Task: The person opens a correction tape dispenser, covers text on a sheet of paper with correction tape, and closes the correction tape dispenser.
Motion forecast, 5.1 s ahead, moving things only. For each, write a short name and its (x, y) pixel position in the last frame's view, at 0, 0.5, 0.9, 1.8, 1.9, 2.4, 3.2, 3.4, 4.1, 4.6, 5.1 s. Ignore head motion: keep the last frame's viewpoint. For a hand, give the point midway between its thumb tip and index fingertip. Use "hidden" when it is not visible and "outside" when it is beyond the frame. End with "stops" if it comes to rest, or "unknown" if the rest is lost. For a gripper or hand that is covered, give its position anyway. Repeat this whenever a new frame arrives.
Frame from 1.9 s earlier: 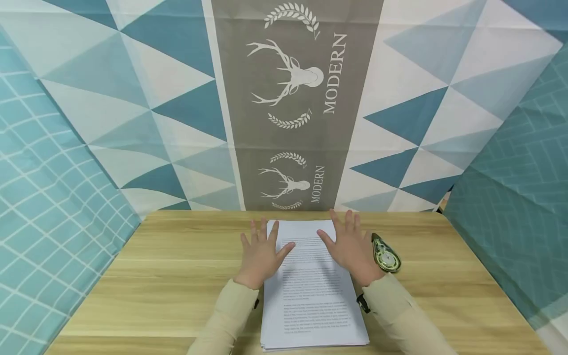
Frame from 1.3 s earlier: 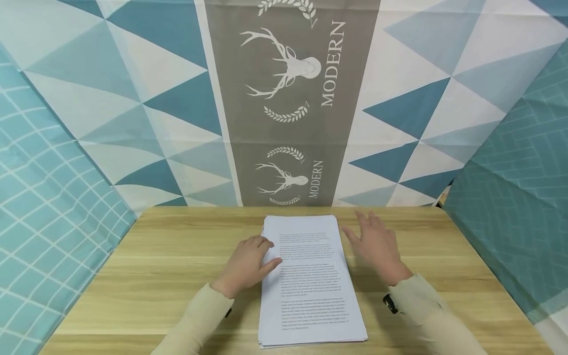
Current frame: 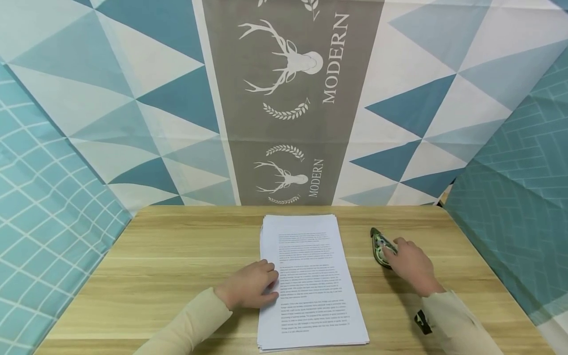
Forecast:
green and gray correction tape dispenser: (382, 248) (383, 248) (383, 248) (382, 245) (383, 244) (378, 244) (355, 250) (349, 253) (327, 266) (319, 270) (319, 269)
small dark gray dispenser cap: (374, 232) (373, 231) (372, 231) (365, 228) (365, 226) (358, 228) (334, 239) (326, 242) (300, 261) (292, 266) (291, 267)
left hand: (267, 295) (268, 295) (268, 294) (268, 295) (268, 294) (266, 291) (266, 274) (268, 273) (281, 272) (287, 274) (285, 275)
right hand: (388, 249) (389, 253) (389, 250) (387, 245) (387, 244) (381, 244) (357, 250) (351, 252) (326, 264) (317, 268) (315, 267)

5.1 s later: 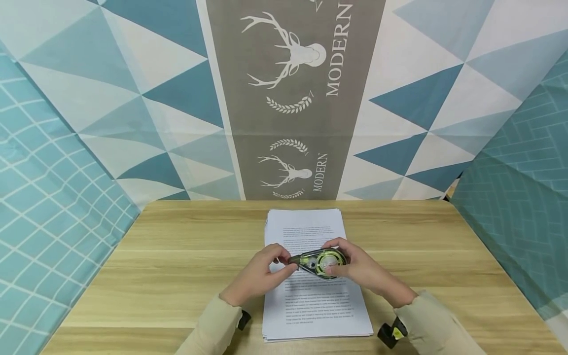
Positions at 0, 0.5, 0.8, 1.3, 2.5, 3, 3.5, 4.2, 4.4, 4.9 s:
green and gray correction tape dispenser: (322, 262) (321, 262) (327, 256) (331, 256) (336, 259) stops
small dark gray dispenser cap: (295, 260) (292, 261) (280, 258) (254, 250) (225, 258) stops
left hand: (289, 268) (286, 270) (275, 265) (248, 258) (215, 263) (211, 262) (232, 261) (263, 286) (268, 293) (273, 301)
right hand: (319, 261) (317, 260) (324, 254) (328, 253) (334, 252) (334, 253) (333, 253) (335, 255) stops

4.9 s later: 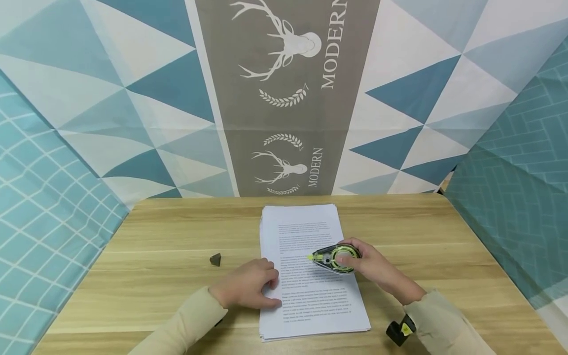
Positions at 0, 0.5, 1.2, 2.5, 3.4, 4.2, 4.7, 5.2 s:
green and gray correction tape dispenser: (335, 258) (332, 265) (324, 278) (302, 282) (309, 280) (323, 278) (328, 266) (324, 247)
left hand: (270, 301) (269, 306) (270, 307) (272, 309) (271, 309) (270, 308) (268, 286) (269, 278)
right hand: (332, 256) (328, 262) (318, 280) (294, 284) (304, 281) (315, 280) (321, 267) (317, 249)

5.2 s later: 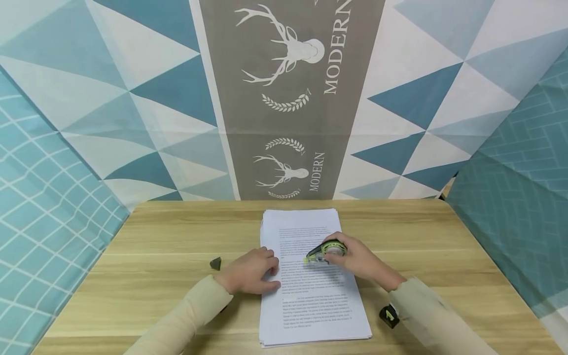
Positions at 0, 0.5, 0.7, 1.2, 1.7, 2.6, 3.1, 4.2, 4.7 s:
green and gray correction tape dispenser: (326, 251) (315, 248) (305, 249) (300, 250) (297, 251) (300, 249) (309, 248) (318, 246) (329, 248)
right hand: (319, 253) (306, 248) (296, 249) (290, 251) (287, 253) (294, 251) (303, 250) (311, 248) (323, 246)

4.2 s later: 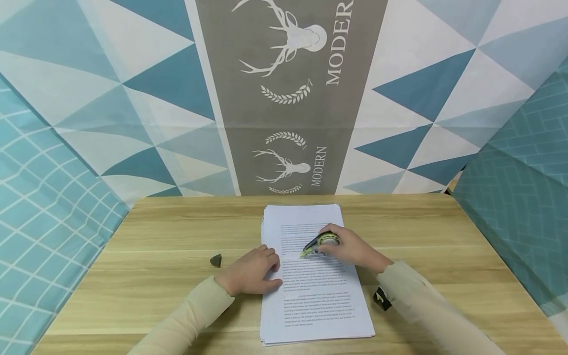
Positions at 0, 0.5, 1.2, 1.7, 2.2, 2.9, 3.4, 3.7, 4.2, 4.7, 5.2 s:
green and gray correction tape dispenser: (320, 244) (332, 246) (341, 258) (344, 263) stops
small dark gray dispenser cap: (216, 260) (216, 260) (216, 260) (216, 260) (215, 262) (216, 260) (225, 261) (229, 266) (232, 267) (243, 270) (253, 270)
left hand: (271, 280) (272, 281) (254, 271) (221, 264) (207, 265) (210, 266) (218, 268) (223, 272) (225, 274) (236, 277) (246, 277)
right hand: (313, 245) (325, 243) (335, 250) (339, 253) stops

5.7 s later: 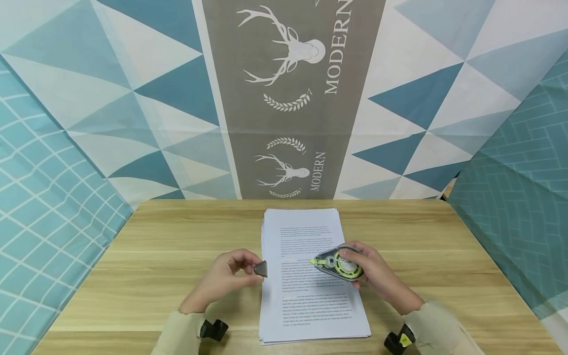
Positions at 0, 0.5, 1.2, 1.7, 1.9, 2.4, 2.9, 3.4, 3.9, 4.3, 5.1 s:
green and gray correction tape dispenser: (338, 263) (334, 265) (329, 267) (324, 268) (323, 269) (321, 269) (319, 270) stops
small dark gray dispenser cap: (261, 269) (268, 270) (275, 272) (278, 272) (279, 272) (283, 273) (285, 273) stops
left hand: (255, 275) (261, 277) (268, 278) (273, 279) (274, 279) (278, 279) (280, 280) stops
right hand: (334, 253) (330, 255) (325, 256) (320, 258) (319, 259) (317, 259) (316, 260) (314, 260) stops

